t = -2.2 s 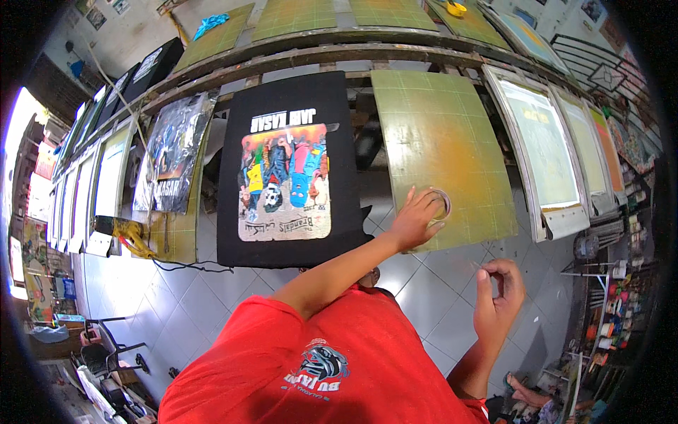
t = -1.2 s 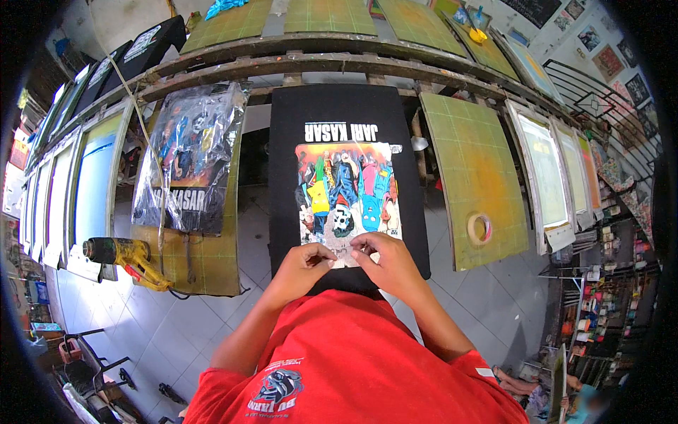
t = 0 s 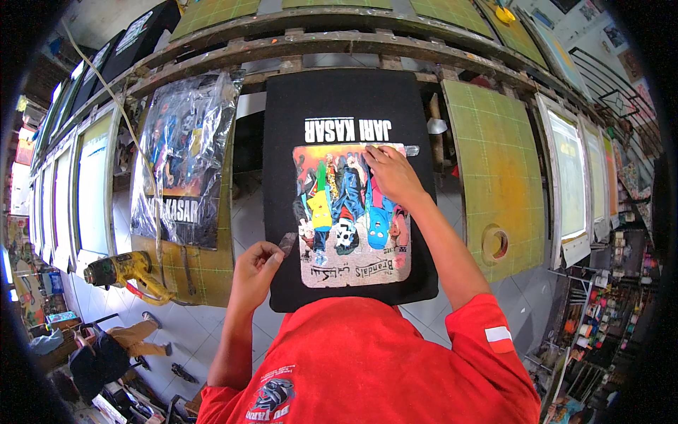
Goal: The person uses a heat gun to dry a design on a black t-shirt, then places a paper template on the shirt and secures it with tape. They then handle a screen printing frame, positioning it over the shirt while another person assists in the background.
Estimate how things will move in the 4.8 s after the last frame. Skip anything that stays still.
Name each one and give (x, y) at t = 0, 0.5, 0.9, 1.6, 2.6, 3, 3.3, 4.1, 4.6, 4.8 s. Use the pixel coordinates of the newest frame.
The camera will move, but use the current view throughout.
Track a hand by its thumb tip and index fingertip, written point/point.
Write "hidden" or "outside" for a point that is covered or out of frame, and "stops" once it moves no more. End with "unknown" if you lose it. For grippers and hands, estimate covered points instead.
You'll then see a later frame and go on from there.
strip of clear tape: (287, 243) (285, 181) (292, 151) (294, 150) (293, 152) (288, 151) stops
left hand: (279, 256)/(280, 256) (281, 183)/(279, 186) (290, 151)/(286, 158) (293, 151)/(277, 154) (293, 155)/(267, 150) (283, 153)/(265, 156) (292, 157)/(292, 140) (293, 171)/(294, 147) (286, 164)/(288, 144) (296, 175)/(302, 154)
right hand: (378, 172)/(369, 153) (373, 166)/(367, 154) (372, 165)/(367, 155) (373, 167)/(367, 155) (373, 167)/(368, 155) (398, 155)/(398, 138) (399, 169)/(402, 148) (384, 176)/(389, 153) (398, 191)/(409, 163) (405, 213)/(418, 185)

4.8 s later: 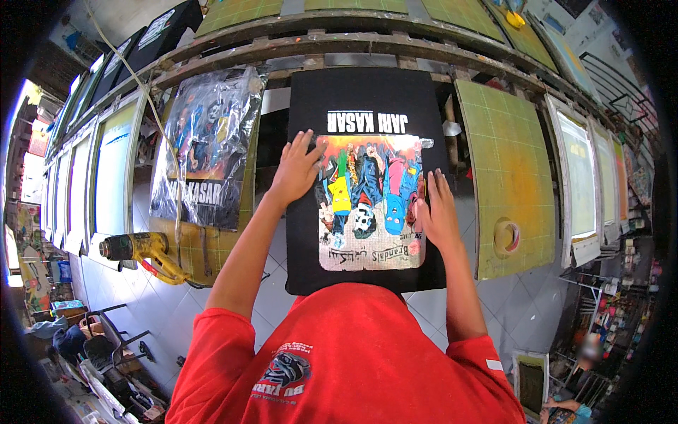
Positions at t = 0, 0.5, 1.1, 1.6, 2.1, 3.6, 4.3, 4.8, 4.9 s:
left hand: (317, 163)/(323, 144) (306, 175)/(308, 157) (294, 316)/(295, 308) (257, 336)/(255, 332) (237, 332)/(237, 325) (219, 363)/(220, 359) (218, 362)/(218, 359) (202, 340)/(203, 338) (197, 331)/(199, 331)
right hand: (421, 200)/(433, 174) (427, 252)/(441, 226) (384, 314)/(397, 299) (364, 364)/(373, 358) (391, 343)/(397, 341) (280, 370)/(285, 365) (273, 384)/(276, 377) outside/(238, 423) outside/(237, 419)

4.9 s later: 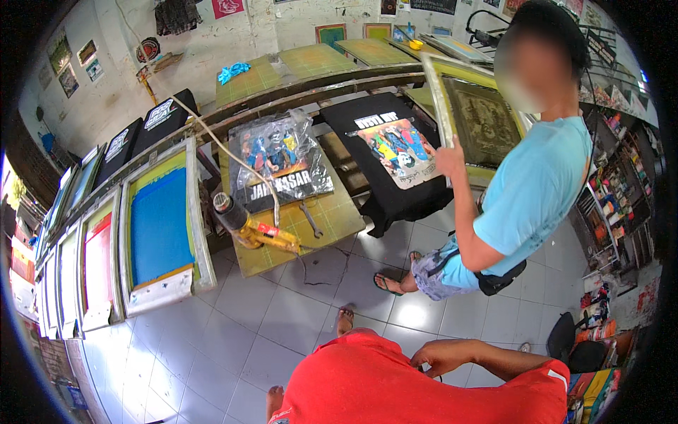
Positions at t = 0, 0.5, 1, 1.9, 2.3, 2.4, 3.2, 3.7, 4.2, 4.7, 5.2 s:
left hand: (282, 385)/(282, 386) (282, 353)/(283, 352) (250, 341)/(251, 342) (237, 362)/(236, 359) (238, 362)/(238, 362) (237, 365)/(236, 363) (236, 369)/(239, 364) (238, 368)/(240, 364) (239, 366)/(239, 361) stops
right hand: (423, 381)/(414, 377) (416, 370)/(408, 366) (362, 392)/(360, 384) (321, 413)/(324, 409) (349, 390)/(359, 389) (349, 393)/(358, 391) (351, 388)/(358, 385) stops

